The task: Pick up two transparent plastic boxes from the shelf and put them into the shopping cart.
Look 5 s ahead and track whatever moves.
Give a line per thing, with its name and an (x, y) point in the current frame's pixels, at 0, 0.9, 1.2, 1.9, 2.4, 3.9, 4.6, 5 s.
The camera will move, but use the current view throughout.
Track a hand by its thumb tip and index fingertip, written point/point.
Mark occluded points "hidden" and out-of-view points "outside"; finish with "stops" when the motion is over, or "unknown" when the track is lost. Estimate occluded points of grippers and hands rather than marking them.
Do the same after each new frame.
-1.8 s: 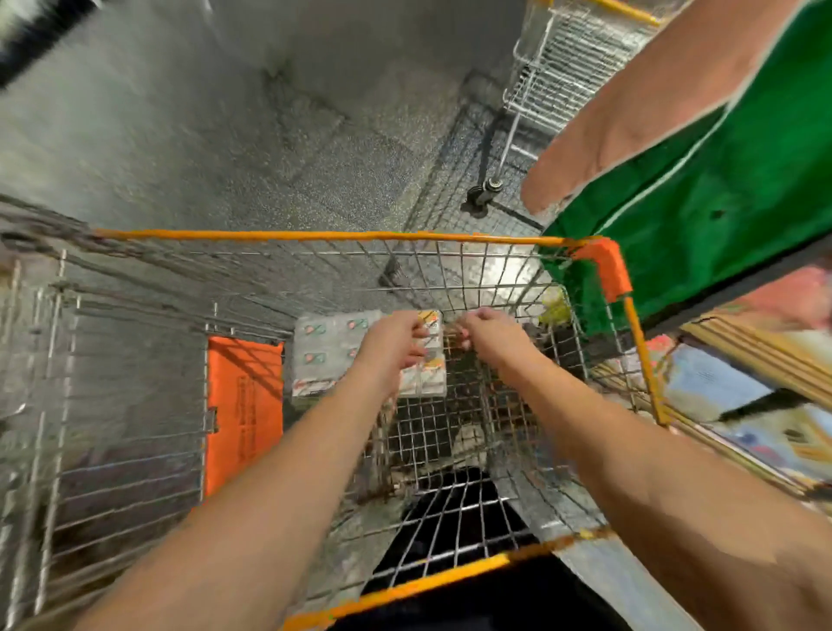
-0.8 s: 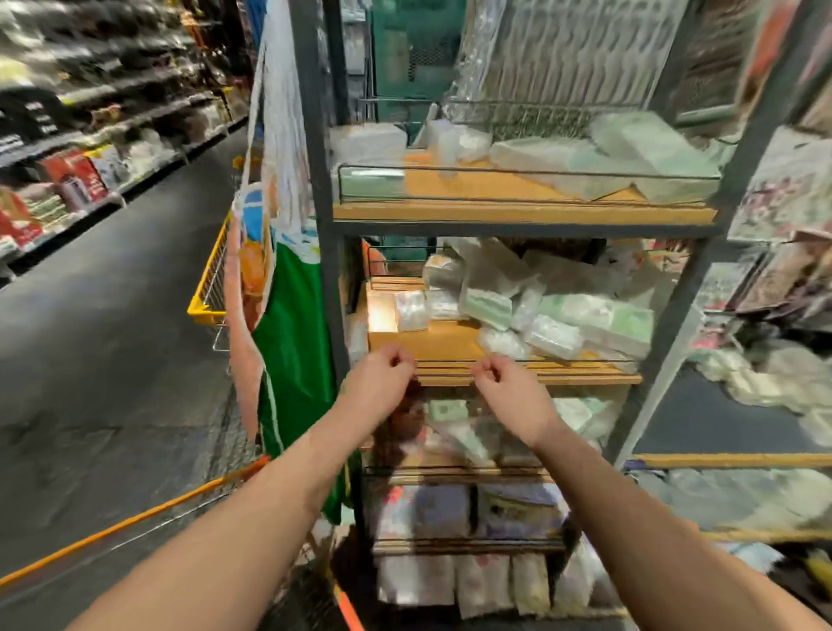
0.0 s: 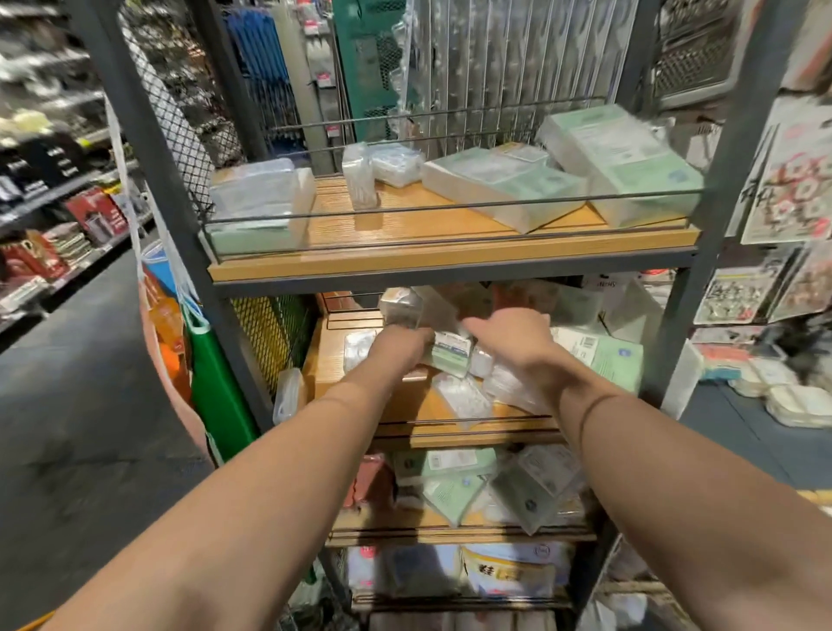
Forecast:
large clear plastic box with green label: (443, 338) (350, 405) (206, 560) outside outside outside hidden hidden
large clear plastic box with green label: (504, 307) (336, 389) outside outside outside outside hidden hidden
left hand: (431, 331)/(428, 337) (287, 471)/(313, 472) outside outside outside outside outside (313, 424)/(315, 432)
right hand: (467, 314)/(486, 342) (334, 437)/(401, 396) outside/(158, 630) outside outside outside (80, 606)/outside (379, 421)/(370, 430)

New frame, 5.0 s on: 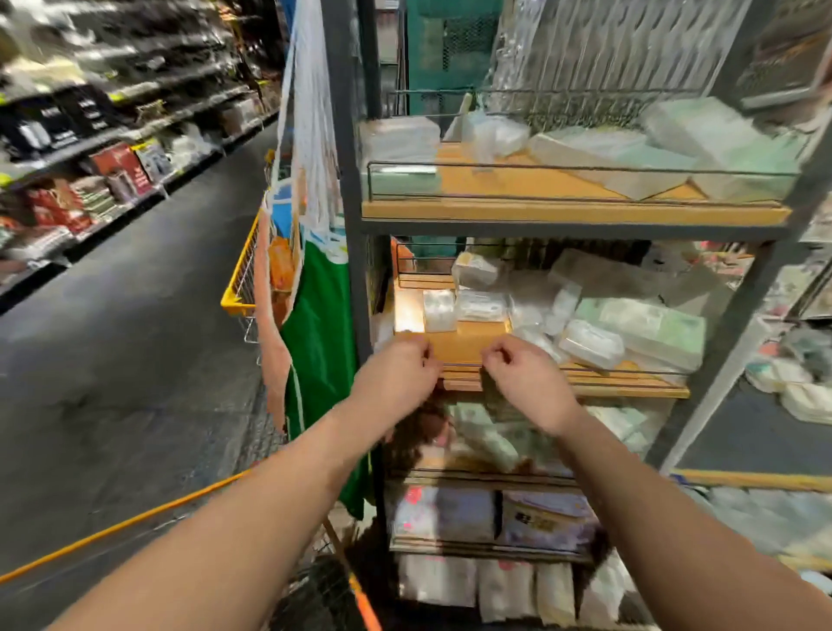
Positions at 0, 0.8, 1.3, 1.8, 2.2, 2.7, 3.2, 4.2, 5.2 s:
small clear plastic box with orange label: (432, 311) (427, 312) (418, 319) (311, 415) (98, 569) outside outside outside outside
small clear plastic box with orange label: (447, 310) (445, 311) (449, 318) (403, 386) (211, 523) outside outside outside outside
left hand: (435, 351)/(431, 359) (412, 341)/(413, 311) (425, 321)/(414, 302) (299, 428)/(297, 403) (79, 584)/(89, 546) outside outside outside (170, 493)/(184, 502)
right hand: (489, 354)/(480, 361) (434, 326)/(446, 310) (450, 330)/(468, 308) (420, 393)/(386, 393) (248, 503)/(205, 534) outside outside outside (229, 494)/(232, 502)

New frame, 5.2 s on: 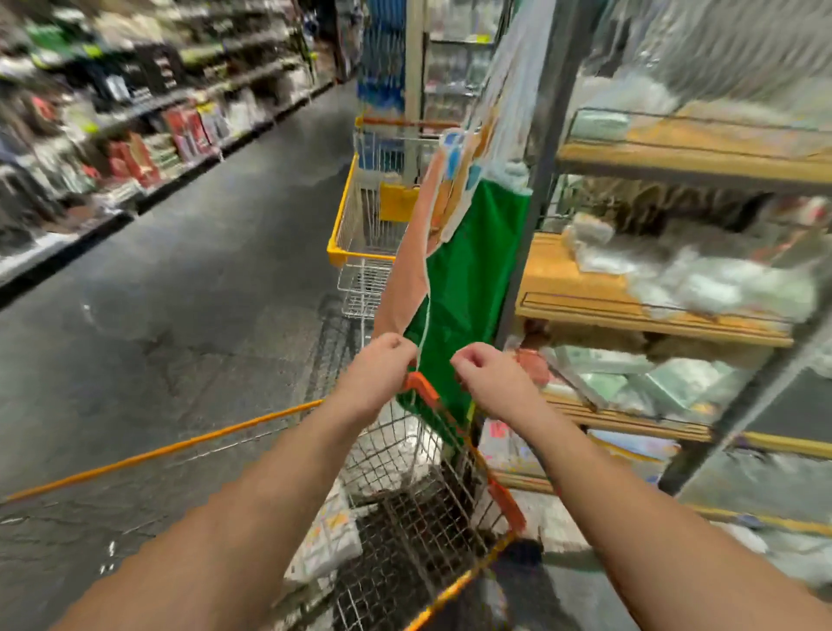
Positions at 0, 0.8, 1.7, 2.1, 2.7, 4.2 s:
small clear plastic box with orange label: (654, 297) (656, 296) (624, 262) (522, 298) (291, 421) (304, 507)
small clear plastic box with orange label: (709, 294) (696, 291) (711, 280) (586, 314) (351, 408) (332, 498)
left hand: (415, 351)/(420, 361) (673, 284)/(657, 280) (665, 240)/(656, 239) (520, 282)/(549, 283) (274, 419)/(290, 427) (309, 510)/(313, 509)
right hand: (455, 358)/(452, 367) (731, 292)/(728, 279) (736, 269)/(738, 265) (606, 317)/(601, 313) (348, 416)/(338, 415) (331, 489)/(343, 484)

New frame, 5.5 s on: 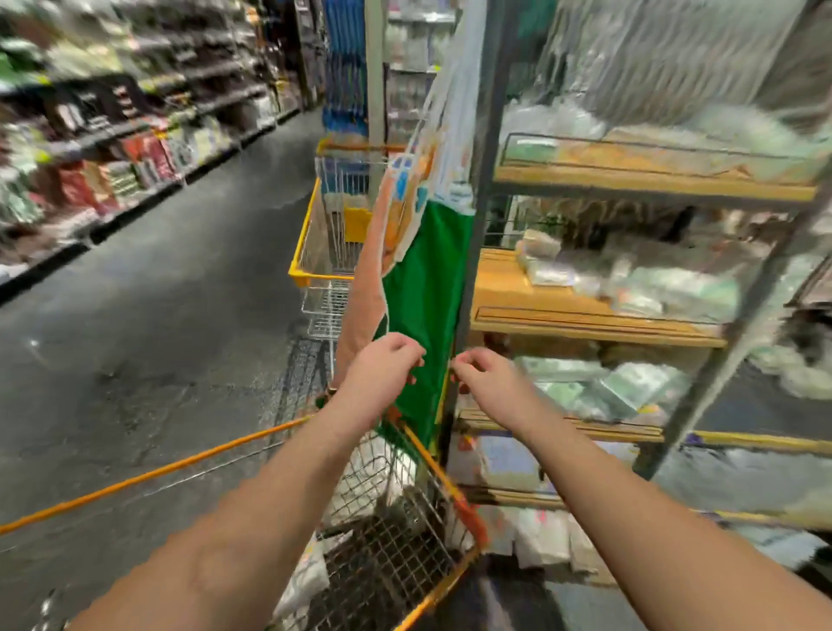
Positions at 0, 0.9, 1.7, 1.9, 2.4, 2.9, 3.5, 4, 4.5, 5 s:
small clear plastic box with orange label: (551, 273) (551, 276) (545, 276) (501, 310) (329, 431) (272, 533) (291, 579) (278, 579) stops
small clear plastic box with orange label: (615, 277) (615, 280) (606, 275) (557, 306) (371, 417) (309, 515) (323, 564) (311, 562) (304, 560) (304, 559)
left hand: (421, 347)/(426, 359) (566, 279)/(556, 264) (553, 256)/(566, 265) (507, 292)/(525, 297) (324, 439)/(341, 433) (266, 541)/(276, 545) (295, 595)/(299, 595) (288, 600)/(289, 601) (279, 612)/(285, 622) (267, 467)/(273, 469)
right hand: (452, 361)/(448, 373) (643, 284)/(628, 251) (625, 275)/(623, 270) (572, 311)/(580, 294) (370, 445)/(371, 424) (309, 534)/(312, 527) (322, 575)/(327, 568) (312, 568)/(322, 553) (302, 565)/(331, 547) (298, 461)/(305, 478)

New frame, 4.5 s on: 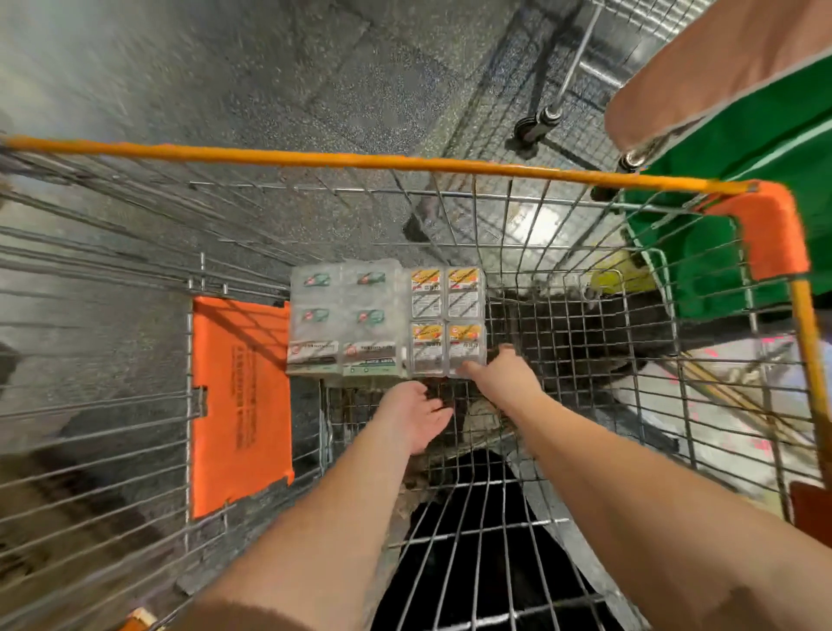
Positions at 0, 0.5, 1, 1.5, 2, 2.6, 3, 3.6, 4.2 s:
small clear plastic box with orange label: outside outside outside outside hidden hidden hidden outside (321, 367)
left hand: (427, 395)/(426, 396) (566, 303)/(586, 323) unknown
right hand: (465, 361)/(500, 352) (659, 338)/(637, 372) unknown

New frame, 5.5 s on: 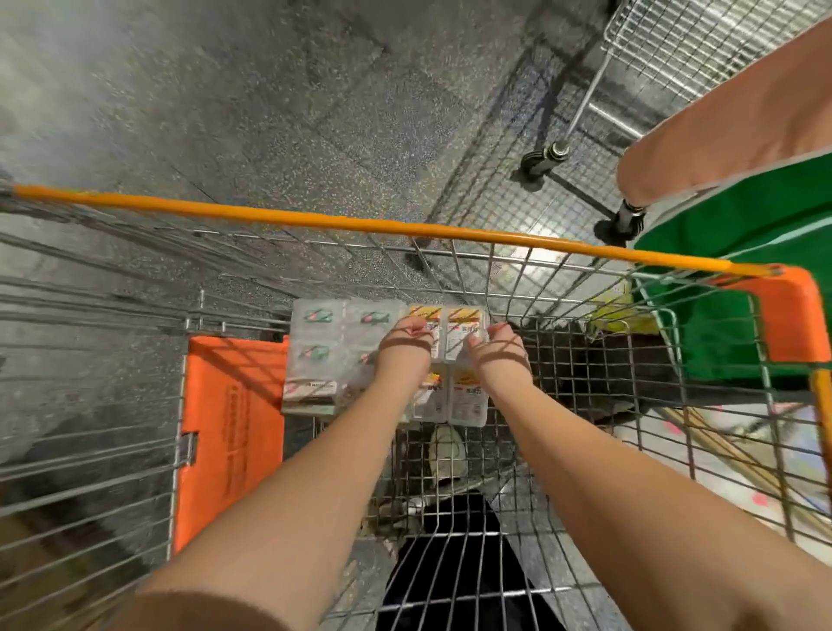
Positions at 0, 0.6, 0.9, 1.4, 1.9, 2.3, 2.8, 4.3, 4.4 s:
small clear plastic box with orange label: outside outside outside outside outside outside hidden (433, 447) (433, 428)
small clear plastic box with orange label: outside outside outside outside outside outside outside (500, 451) (495, 437)
left hand: (427, 333)/(427, 320) (626, 376)/(638, 401) unknown
right hand: (467, 333)/(488, 331) (692, 419)/(654, 439) unknown

